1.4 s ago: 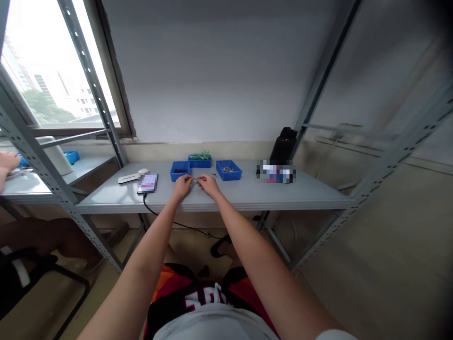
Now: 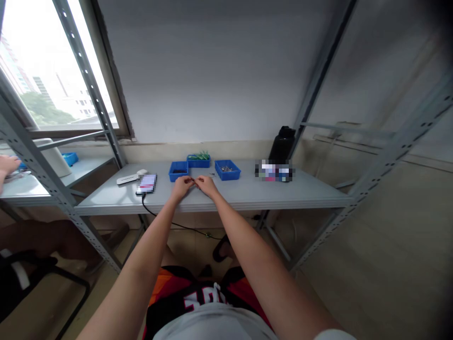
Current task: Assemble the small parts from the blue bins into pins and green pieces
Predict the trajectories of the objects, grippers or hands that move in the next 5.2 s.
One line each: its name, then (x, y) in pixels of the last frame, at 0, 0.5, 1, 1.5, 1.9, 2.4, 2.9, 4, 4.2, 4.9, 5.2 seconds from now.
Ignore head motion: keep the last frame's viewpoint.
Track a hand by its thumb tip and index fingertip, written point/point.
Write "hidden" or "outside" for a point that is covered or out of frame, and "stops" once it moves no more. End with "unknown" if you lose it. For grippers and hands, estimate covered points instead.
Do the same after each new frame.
left hand: (194, 182)/(195, 182) (194, 184)/(194, 185) (194, 185)/(195, 187) (193, 181)/(195, 181) (192, 178)/(193, 178) (194, 181)/(195, 181) (192, 177)/(193, 177) (183, 167)/(181, 162) (190, 178)/(191, 173) (192, 183)/(194, 181) (197, 183)/(198, 183)
right hand: (196, 180)/(195, 184) (192, 180)/(194, 181) (194, 180)/(194, 181) (197, 179)/(196, 181) (193, 181)/(193, 184) (197, 176)/(196, 178) (194, 180)/(192, 182) (199, 180)/(197, 179) (205, 180)/(202, 178) (206, 180)/(202, 180) (200, 177)/(197, 178)

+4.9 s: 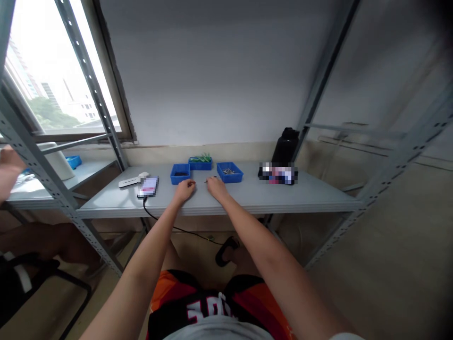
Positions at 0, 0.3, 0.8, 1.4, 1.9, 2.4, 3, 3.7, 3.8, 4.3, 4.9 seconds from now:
right hand: (209, 183)/(205, 183) (202, 180)/(199, 181) (201, 180)/(201, 181) (198, 185)/(198, 189) (198, 188)/(195, 190) (199, 186)/(197, 188) (204, 177)/(202, 177) (204, 179)/(201, 180) (202, 181)/(200, 183) (199, 185)/(197, 189) (202, 181)/(200, 182)

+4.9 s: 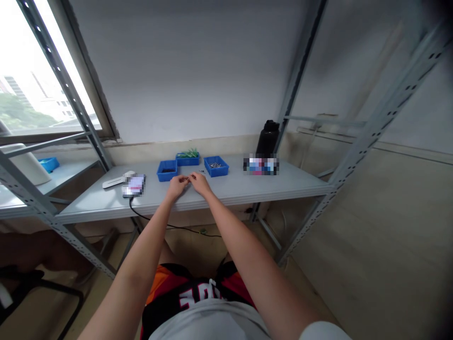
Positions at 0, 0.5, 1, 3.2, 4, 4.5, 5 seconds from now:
thin silver metal pin: (189, 178) (189, 176) (190, 178) hidden hidden hidden (193, 166)
left hand: (189, 180)/(190, 180) (188, 177)/(189, 178) (188, 178)/(189, 180) (181, 174)/(181, 171) (183, 178)/(185, 174) (192, 187)/(194, 182) (194, 167)/(194, 171)
right hand: (189, 176)/(187, 178) (190, 177)/(187, 180) (190, 174)/(189, 176) (200, 173)/(198, 169) (196, 178)/(199, 178) (204, 177)/(200, 176) (194, 170)/(191, 169)

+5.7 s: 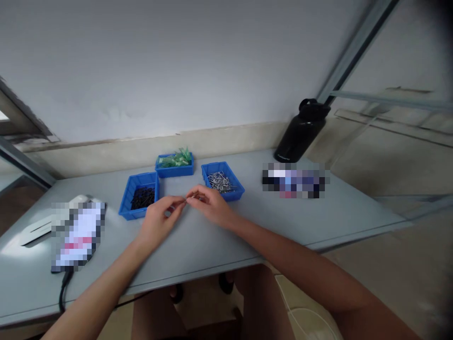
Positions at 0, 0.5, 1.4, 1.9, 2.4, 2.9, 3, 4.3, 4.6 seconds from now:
left hand: (183, 205)/(186, 205) (176, 201)/(177, 202) (184, 205)/(183, 203) (175, 199)/(177, 200) (175, 199)/(179, 198) (173, 199)/(177, 198) (174, 202)/(178, 201) (183, 205)/(184, 202) (180, 205)/(180, 203)

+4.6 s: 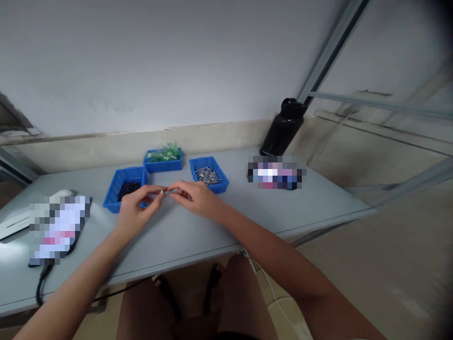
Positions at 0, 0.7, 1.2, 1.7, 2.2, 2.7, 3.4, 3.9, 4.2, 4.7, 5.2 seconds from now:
small black screw: hidden hidden hidden hidden hidden (186, 184) (186, 184) (176, 181) (169, 179) (173, 184) (176, 182)
thin silver metal pin: (166, 192) (166, 190) (168, 188) (169, 192) (173, 202) (165, 223) (205, 162) hidden hidden hidden hidden
left hand: (164, 195)/(165, 194) (164, 194)/(166, 193) (159, 192)/(165, 193) (163, 194)/(165, 194) (173, 211)/(170, 217) (162, 240)/(161, 242) (184, 190)/(185, 188) (186, 185)/(186, 185) (171, 180)/(173, 177) (172, 183)/(174, 181) (176, 185)/(177, 183)
right hand: (170, 195)/(167, 192) (172, 192)/(170, 192) (174, 192)/(171, 192) (176, 195)/(173, 196) (175, 197)/(175, 198) (167, 217)/(170, 217) (208, 158)/(209, 161) (204, 161)/(204, 161) (184, 189)/(182, 187) (177, 188)/(176, 186) (180, 184)/(179, 185)

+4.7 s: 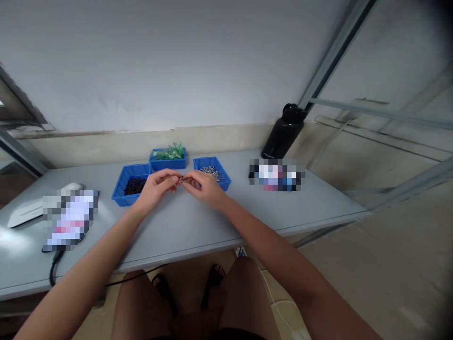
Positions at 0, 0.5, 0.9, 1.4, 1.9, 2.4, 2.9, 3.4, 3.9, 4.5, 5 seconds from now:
left hand: (178, 178)/(180, 177) (181, 180)/(182, 179) (181, 180)/(181, 181) (179, 176)/(180, 176) (178, 176)/(180, 176) (182, 181)/(185, 179) (181, 179)/(181, 177) (184, 185)/(185, 185) (185, 186)/(187, 183) (136, 169)/(137, 168) (175, 193)/(178, 191)

